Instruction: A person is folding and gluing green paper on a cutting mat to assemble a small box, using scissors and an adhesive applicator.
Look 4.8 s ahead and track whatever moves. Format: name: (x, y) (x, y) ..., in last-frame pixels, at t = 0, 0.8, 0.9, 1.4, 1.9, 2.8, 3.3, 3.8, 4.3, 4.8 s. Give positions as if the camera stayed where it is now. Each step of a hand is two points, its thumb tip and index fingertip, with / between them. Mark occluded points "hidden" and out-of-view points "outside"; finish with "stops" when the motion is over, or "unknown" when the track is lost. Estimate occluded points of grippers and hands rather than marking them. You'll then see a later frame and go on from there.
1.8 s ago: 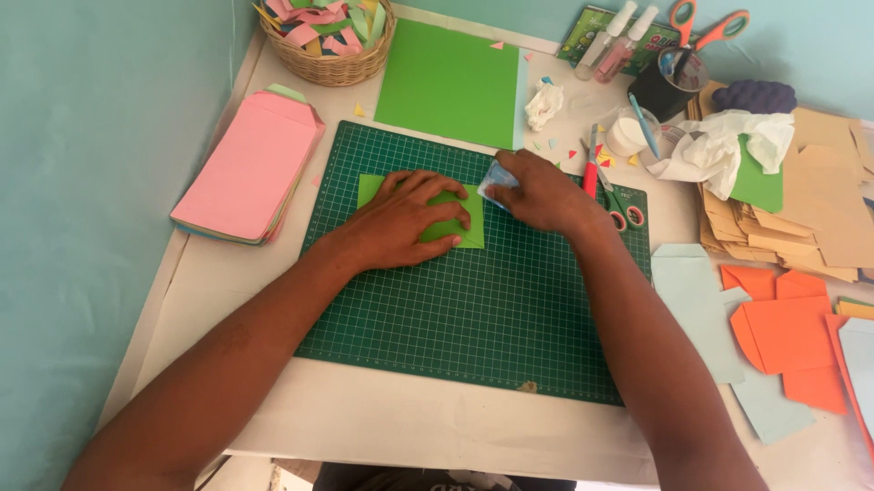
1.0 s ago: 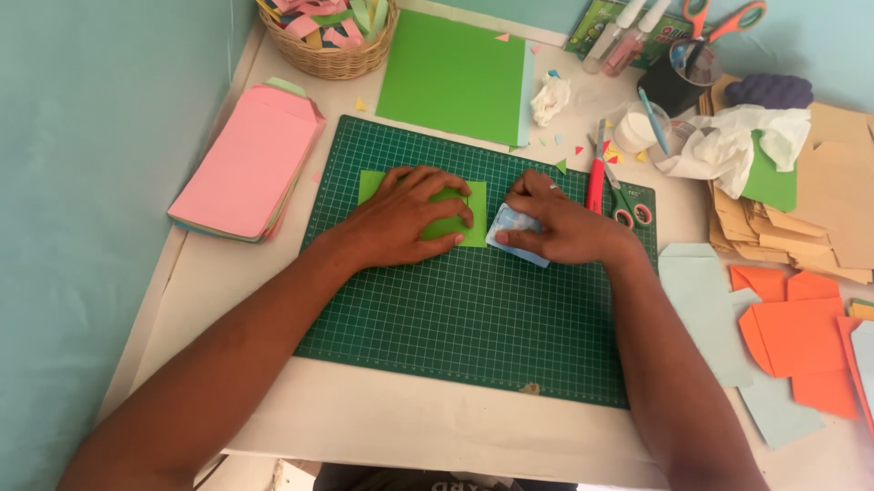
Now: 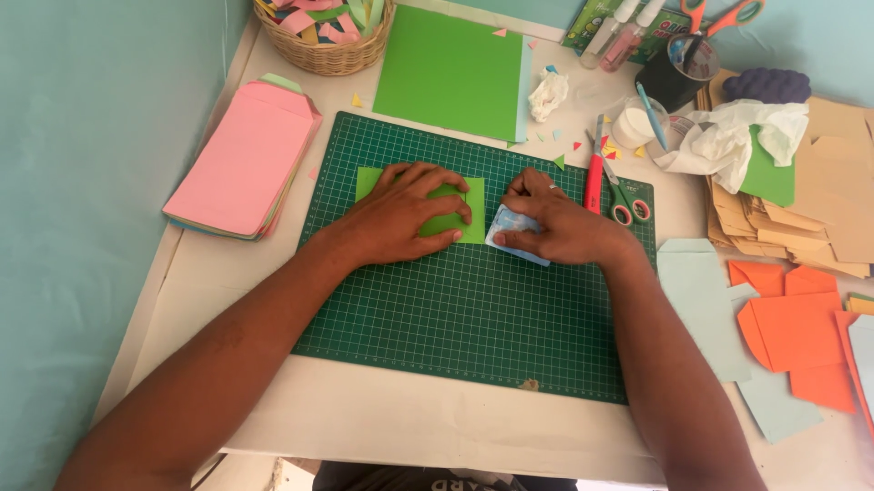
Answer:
green paper envelope: (426, 206) (425, 206) (423, 204) (417, 224) (458, 204) (471, 215) (474, 224) (473, 222) (467, 230) (471, 240)
small blue plastic card: (519, 232) (501, 160) (508, 160) (531, 181) (565, 201) stops
left hand: (461, 237)/(459, 224) (460, 236)/(462, 220) (461, 234)/(463, 206) (452, 238)/(445, 164) (439, 164)/(440, 137) (466, 186)/(466, 150) (476, 201)/(483, 163) (473, 194)/(481, 154) (469, 189)/(476, 153) (476, 210)/(490, 173)
right hand: (496, 241)/(505, 228) (488, 165)/(504, 150) (489, 160)/(513, 150) (516, 169)/(524, 142) (551, 145)/(537, 114) (508, 171)/(520, 135) (533, 157)/(537, 127) (526, 164)/(523, 139) (500, 184)/(508, 168) (519, 163)/(534, 140)

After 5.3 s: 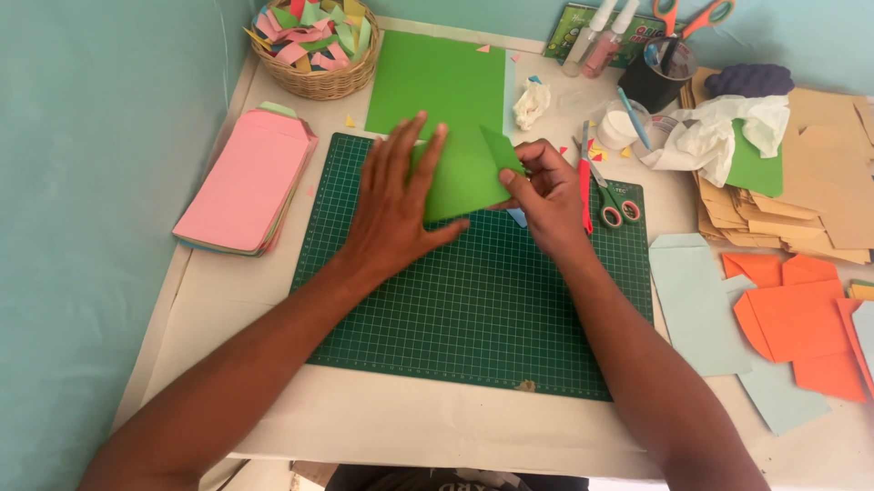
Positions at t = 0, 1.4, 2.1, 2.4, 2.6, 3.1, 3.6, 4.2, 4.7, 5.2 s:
green paper envelope: (453, 173) (447, 195) (416, 160) (423, 166) (428, 180) (423, 161) (439, 194) (443, 195) (425, 174) (442, 176)
left hand: (466, 221)/(444, 125) (434, 215)/(473, 159) (427, 177)/(409, 112) (431, 181)/(428, 123) (447, 189)/(453, 146) (433, 177)/(419, 123) (471, 219)/(433, 144) (466, 205)/(433, 143) (448, 186)/(423, 140) (454, 195)/(439, 126)
right hand: (505, 170)/(506, 158) (480, 217)/(473, 203) (490, 165)/(513, 148) (470, 194)/(475, 151) (463, 207)/(451, 179) (527, 151)/(497, 147) (490, 194)/(482, 148) (475, 224)/(477, 166) (454, 211)/(442, 209) (457, 209)/(441, 204)

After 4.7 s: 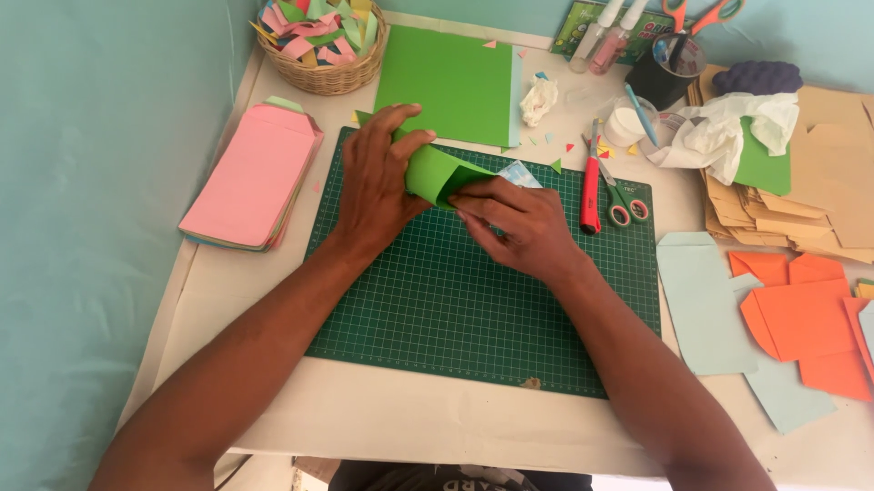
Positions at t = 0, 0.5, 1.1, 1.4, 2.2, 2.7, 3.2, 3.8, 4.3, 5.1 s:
green paper envelope: (433, 170) (451, 173) (453, 176) (459, 187) (458, 172) (460, 179) (470, 202) (473, 205) (482, 185) (500, 182)
left hand: (455, 183)/(432, 136) (462, 191)/(448, 121) (466, 192)/(450, 126) (458, 181)/(476, 160) (467, 190)/(435, 129) (477, 207)/(437, 122) (484, 237)/(462, 147) (473, 224)/(465, 141) (472, 237)/(466, 146) (472, 211)/(472, 173)
right hand: (463, 207)/(451, 205) (465, 205)/(450, 200) (471, 221)/(483, 204) (476, 194)/(517, 134) (510, 200)/(511, 152) (461, 254)/(490, 166) (450, 235)/(485, 156) (455, 230)/(481, 184) (461, 223)/(499, 157) (522, 159)/(547, 112)

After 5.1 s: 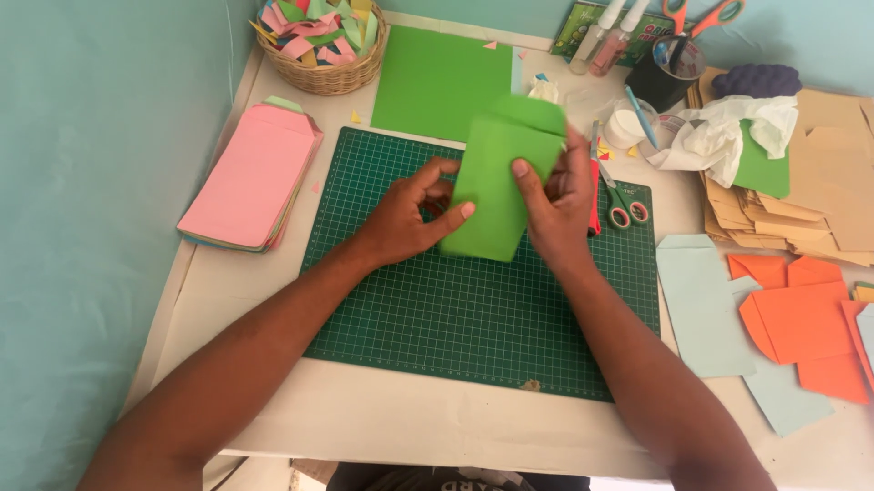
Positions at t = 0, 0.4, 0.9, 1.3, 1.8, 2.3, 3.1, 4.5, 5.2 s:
green paper envelope: (500, 183) (473, 210) (464, 222) (455, 217) (457, 221) (451, 219) (454, 207) (274, 168) (250, 170)
left hand: (472, 211)/(472, 174) (456, 199)/(463, 146) (432, 188)/(443, 155) (434, 182)/(451, 186) (431, 189)/(444, 171) (432, 188)/(462, 158) (445, 194)/(429, 108) (308, 185)/(260, 126) (438, 142)/(443, 124)
right hand: (522, 160)/(548, 114) (511, 165)/(527, 119) (510, 171)/(507, 153) (502, 174)/(503, 152) (520, 157)/(506, 148) (501, 167)/(514, 147) (505, 167)/(504, 151) (520, 155)/(508, 151) (521, 172)/(520, 173)

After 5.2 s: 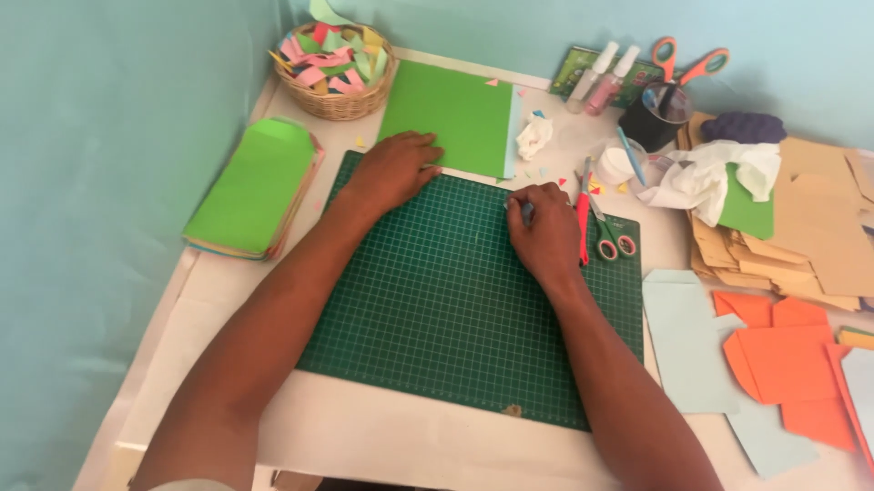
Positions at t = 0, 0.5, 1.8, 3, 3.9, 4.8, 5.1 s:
square green paper sheet: (448, 119) (452, 123) (466, 102) (484, 117) (467, 259) (469, 264) (467, 267)
left hand: (436, 170)/(442, 154) (439, 173)/(443, 162) (411, 129)/(407, 120) (411, 141)/(407, 122) (411, 254)/(410, 203) (404, 267)/(410, 206) (405, 268)/(409, 207)
right hand: (513, 203)/(513, 204) (504, 202)/(500, 187) (524, 159)/(525, 151) (590, 150)/(537, 149) (511, 257)/(521, 248) (515, 259)/(515, 259) (513, 261)/(513, 259)

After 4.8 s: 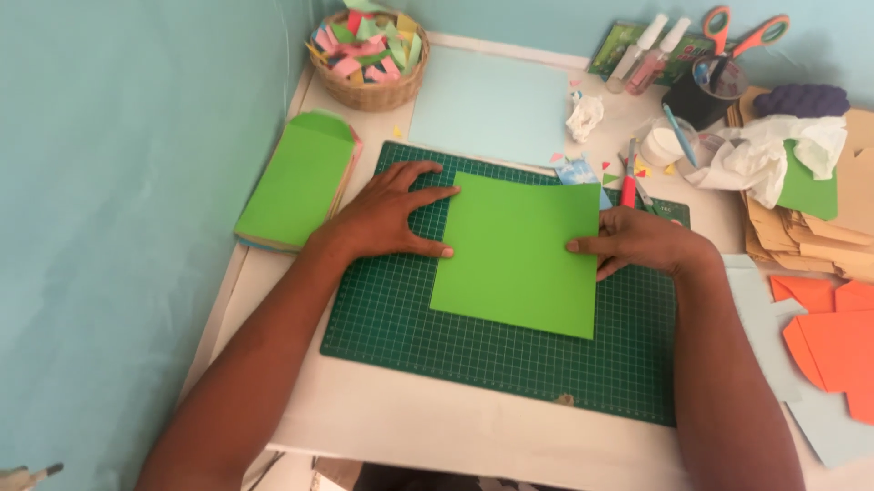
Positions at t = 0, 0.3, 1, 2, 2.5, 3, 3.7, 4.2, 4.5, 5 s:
square green paper sheet: (519, 255) (518, 257) (519, 257) (519, 257) (519, 257) (519, 256) (519, 257) (519, 257) (519, 256) (498, 253)
right hand: (563, 249)/(560, 248) (562, 250)/(559, 249) (561, 253)/(557, 251) (563, 255)/(557, 250) (571, 254)/(558, 253) (571, 252)/(557, 250) (571, 254)/(558, 251) (570, 253)/(558, 254) (569, 252)/(556, 251) (560, 178)/(538, 182)

